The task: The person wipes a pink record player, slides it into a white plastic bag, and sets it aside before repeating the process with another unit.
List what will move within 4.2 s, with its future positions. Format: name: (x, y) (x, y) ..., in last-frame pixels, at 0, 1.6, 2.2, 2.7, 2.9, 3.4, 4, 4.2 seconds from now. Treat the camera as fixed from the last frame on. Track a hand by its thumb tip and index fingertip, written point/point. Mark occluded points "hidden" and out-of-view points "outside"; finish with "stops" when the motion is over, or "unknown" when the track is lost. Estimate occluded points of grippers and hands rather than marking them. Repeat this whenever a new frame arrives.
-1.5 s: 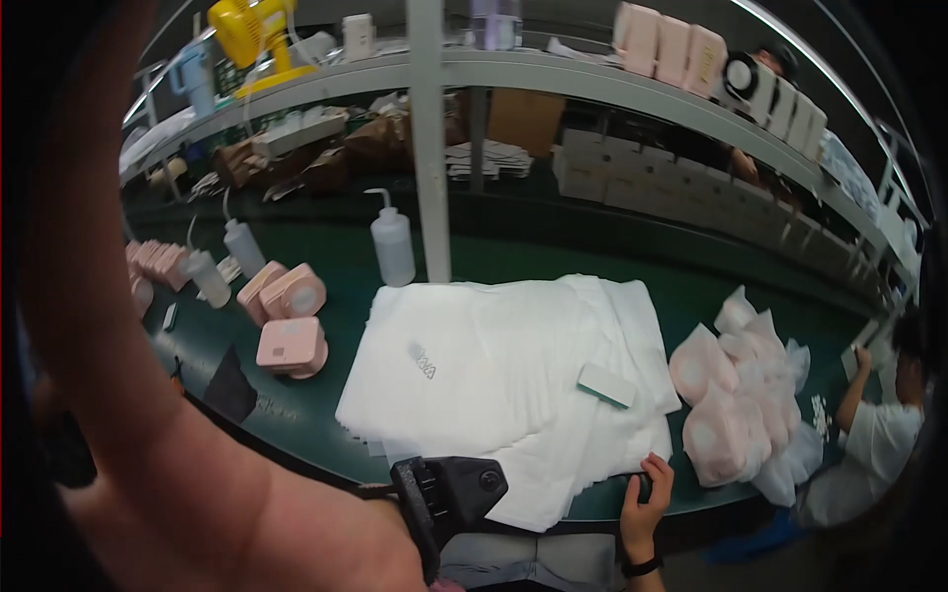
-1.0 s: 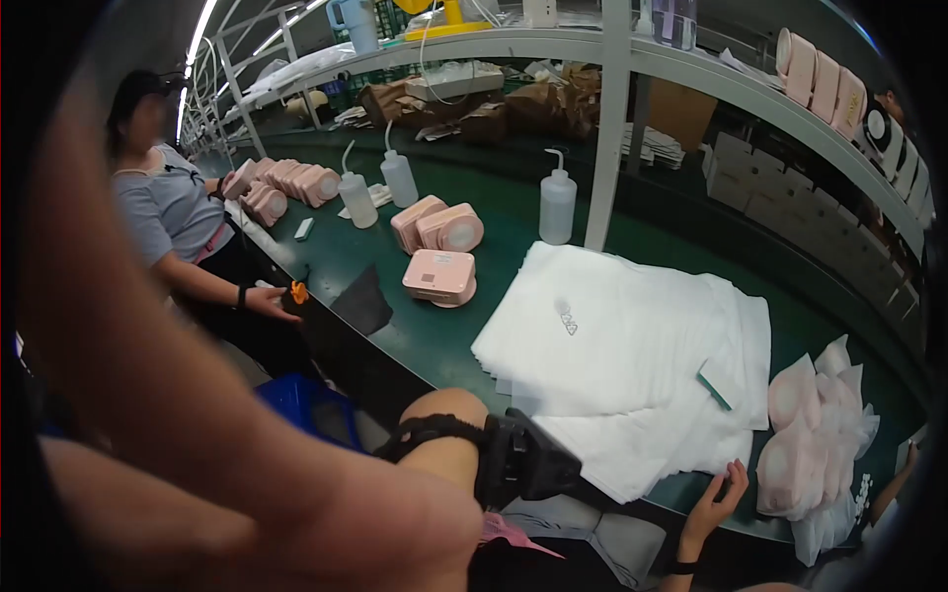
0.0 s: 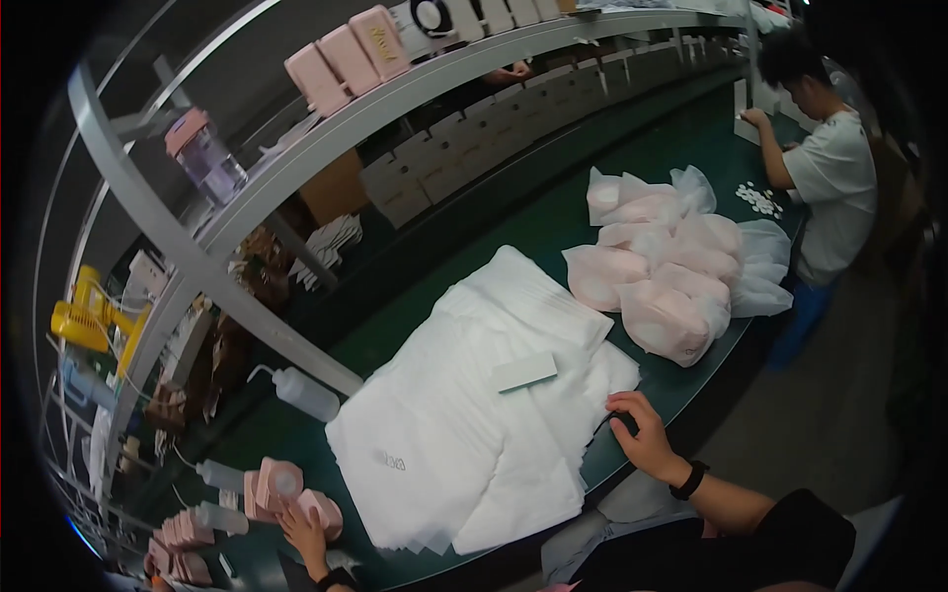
pink record player: (317, 515) (562, 502) (596, 495) (607, 495) (599, 491) (586, 495) stops
left hand: (306, 492)/(287, 483) (504, 512)/(549, 479) (527, 512)/(588, 473) (547, 509)/(593, 480) (540, 505)/(582, 479) (568, 499)/(547, 481) (600, 497)/(560, 481) (602, 499)/(566, 483)
right hand: (618, 419)/(614, 406) (608, 527)/(587, 467) (600, 507)/(587, 437) (610, 497)/(598, 434) (606, 496)/(589, 433) (595, 503)/(589, 440) (597, 507)/(598, 440) (597, 509)/(604, 440)

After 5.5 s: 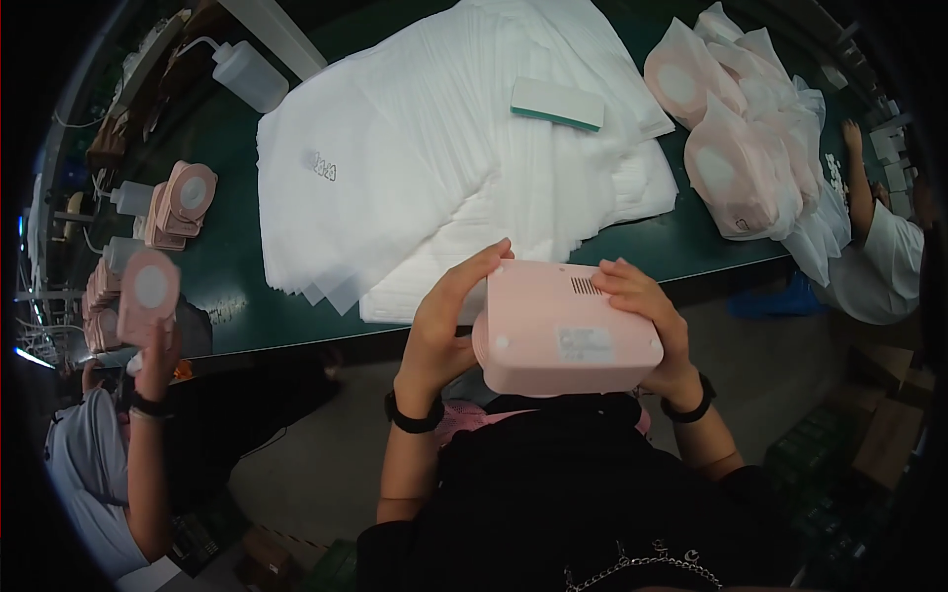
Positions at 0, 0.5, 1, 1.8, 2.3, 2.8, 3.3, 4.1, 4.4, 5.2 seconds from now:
pink record player: (567, 327) (589, 327) (735, 232) (577, 224) (562, 304) (556, 251) (476, 292) (616, 384) (588, 313) (625, 290)
white plastic bag: hidden hidden hidden (441, 226) (393, 239) (496, 240) (511, 288) (638, 384) (603, 322) (635, 296)
left hand: (515, 316)/(493, 252) (508, 303)/(493, 247) (372, 267)/(360, 265) (394, 259)/(416, 239) (453, 248)/(459, 246) (573, 354)/(567, 349) (573, 366)/(556, 351) (534, 312)/(558, 307) (461, 305)/(523, 291) (536, 340)/(521, 266)
right hand: (598, 348)/(618, 288) (627, 342)/(633, 310) (727, 304)/(717, 242) (601, 283)/(565, 230) (653, 287)/(596, 266) (588, 300)/(568, 278) (545, 351)/(528, 322) (673, 414)/(679, 399) (687, 412)/(686, 405) (640, 348)/(660, 287)

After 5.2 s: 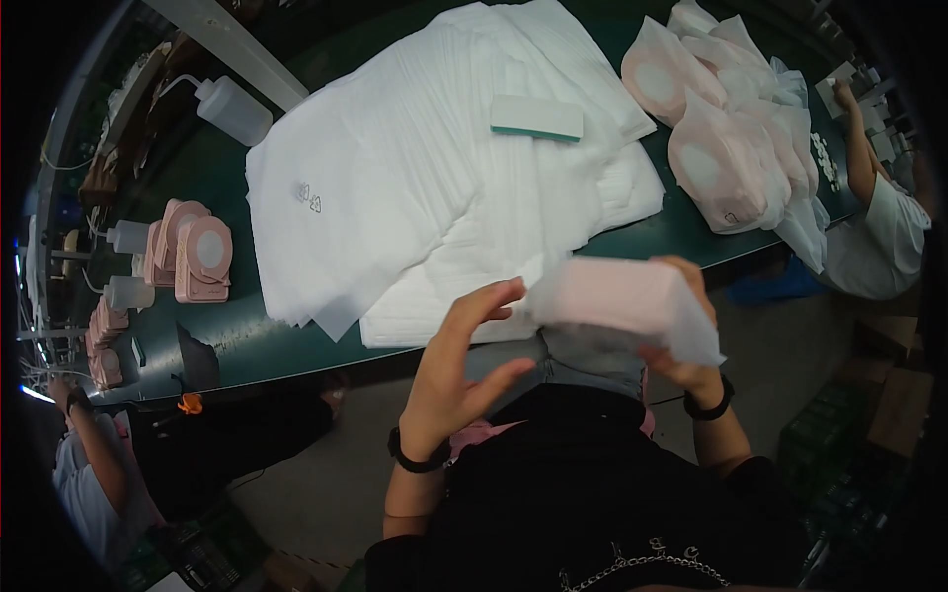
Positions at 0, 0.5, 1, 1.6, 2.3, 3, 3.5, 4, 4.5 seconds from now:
pink record player: (615, 300) (703, 177) (715, 147) stops
pink record player: (204, 259) (204, 259) (206, 253) (461, 289) (633, 217) (698, 237) (625, 248) (587, 329) (584, 245)
white plastic bag: (625, 305) (703, 177) (715, 147) stops
white plastic bag: hidden hidden hidden hidden hidden (412, 214) (510, 291) (415, 290) (438, 266)
left hand: (533, 356)/(511, 285) (390, 304)/(375, 267) (203, 241)/(175, 232) (395, 319)/(386, 271) (453, 296)/(403, 246) (439, 266)/(431, 264) (487, 272)/(493, 268) (474, 286)/(484, 273) (576, 331)/(571, 323)
right hand: (637, 352)/(652, 291) (727, 166)/(753, 135) (738, 130)/(748, 100) (512, 388)/(512, 259) (695, 238)/(632, 214) (684, 245)/(647, 218) (656, 255)/(609, 241) (653, 271)/(600, 272) (629, 265)/(604, 232)

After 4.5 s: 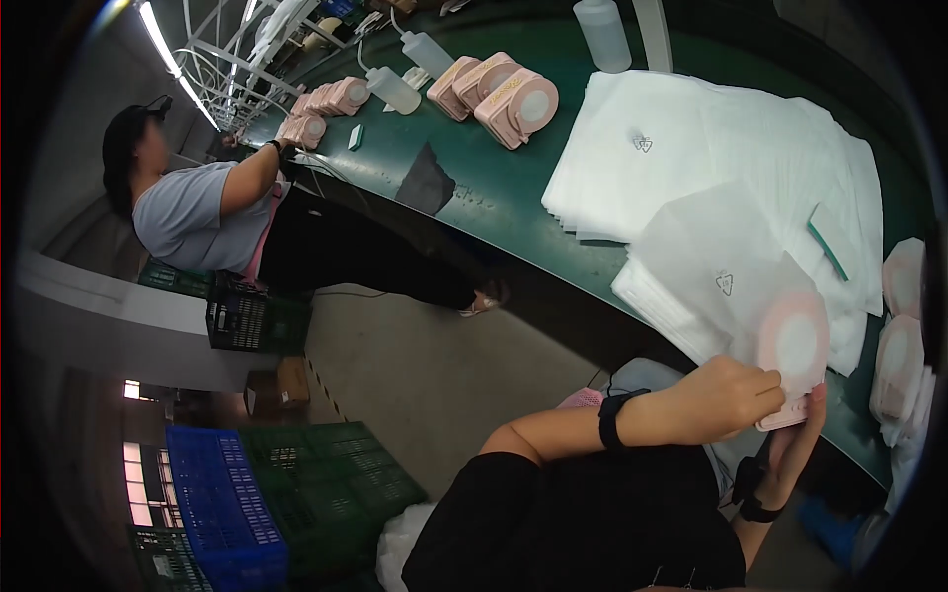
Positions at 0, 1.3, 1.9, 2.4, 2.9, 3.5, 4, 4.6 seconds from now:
pink record player: (791, 355) (749, 313) (686, 317) (721, 347) (754, 379) (748, 413) (866, 404) (897, 374)
white plastic bag: (726, 281) (702, 285) (668, 284) (748, 386) (784, 448) (744, 424) (863, 407) (897, 374)
left hand: (767, 402)/(770, 394) (675, 299)/(677, 304) (626, 256)/(633, 264) (742, 436)/(725, 390) (708, 371)/(721, 379) (731, 404)/(744, 362) (839, 391)/(845, 343) (525, 84)/(497, 59)
right hand: (811, 393)/(808, 358) (768, 332)/(802, 288) (689, 359)/(724, 289) (701, 397)/(713, 391) (786, 428)/(787, 393) (747, 414)/(735, 387) (885, 417)/(906, 394) (891, 387)/(917, 336)

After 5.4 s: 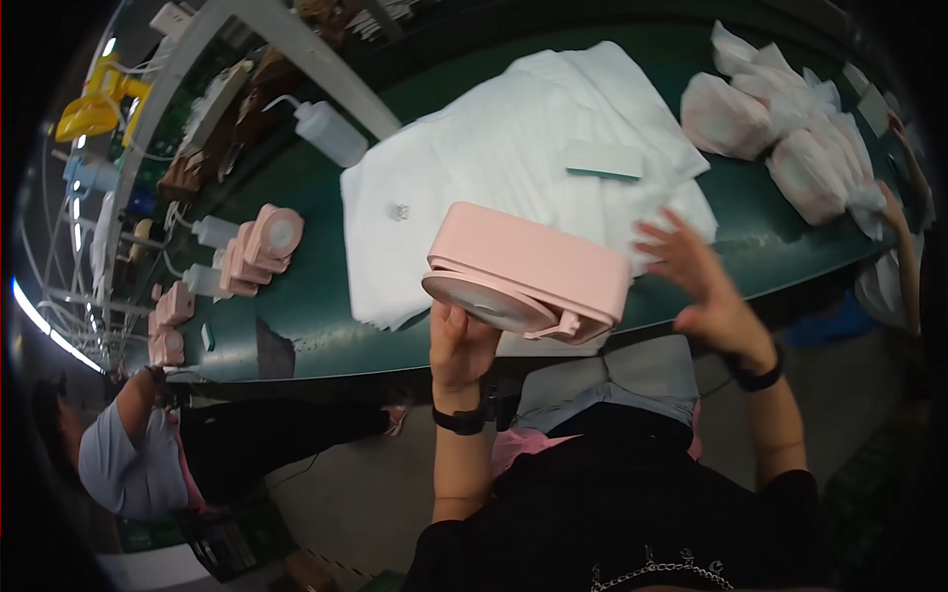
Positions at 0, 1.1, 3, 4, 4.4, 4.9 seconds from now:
pink record player: (526, 275) (657, 343) (655, 290) (661, 361) (661, 402) (632, 410)
white plastic bag: hidden hidden (561, 267) (605, 445) (675, 407) (630, 417)
left hand: (472, 311)/(445, 244) (638, 393)/(596, 317) (617, 325)/(617, 318) (671, 427)/(683, 405) (624, 347)/(670, 341) (601, 432)/(624, 379)
right hand: (681, 329)/(666, 208) (676, 403)/(685, 326) (683, 336)/(670, 305) (611, 391)/(616, 365) (726, 400)/(739, 392) (638, 402)/(622, 358)

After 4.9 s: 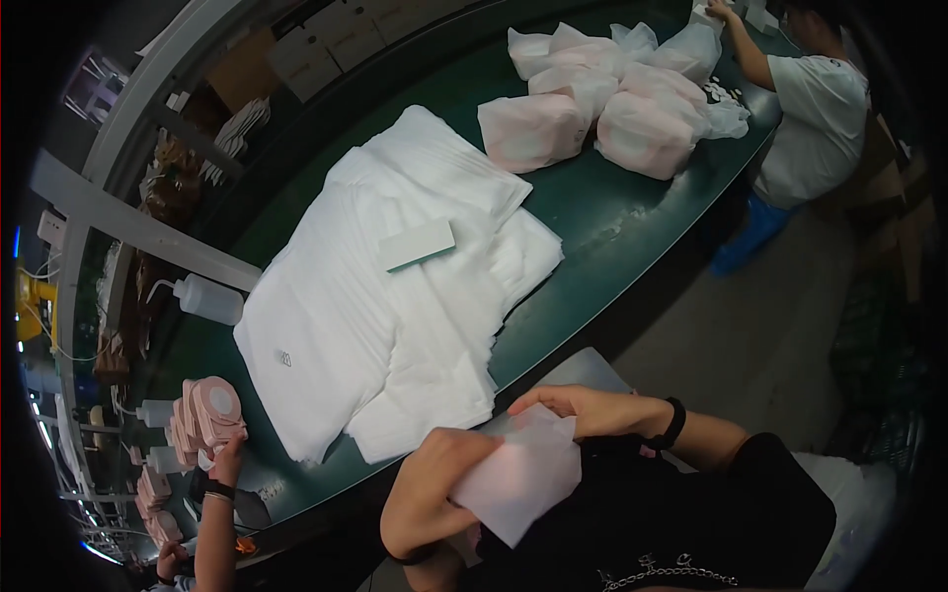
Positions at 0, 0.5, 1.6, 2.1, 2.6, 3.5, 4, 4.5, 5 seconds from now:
pink record player: (521, 462) (603, 301) (619, 148) stops
pink record player: (219, 413) (219, 413) (404, 420) (470, 363) (545, 270) (469, 310) (548, 347) (477, 371) (404, 416)
white plastic bag: (518, 471) (596, 301) (619, 148) stops
white plastic bag: hidden hidden hidden hidden hidden (391, 357) (392, 371) (429, 373) (398, 395)
left hand: (502, 491)/(496, 442) (474, 365)/(454, 325) (388, 441)/(348, 422) (413, 405)/(414, 378) (341, 428)/(329, 409) (448, 371)/(451, 360) (413, 362)/(424, 349) (532, 416)/(538, 382) (344, 427)/(340, 412)
right hand: (545, 441)/(516, 408) (634, 292)/(610, 252) (504, 391)/(486, 299) (530, 383)/(516, 317) (586, 292)/(535, 305) (520, 334)/(480, 321) (603, 333)/(547, 334) (532, 382)/(523, 323) (495, 434)/(462, 405)

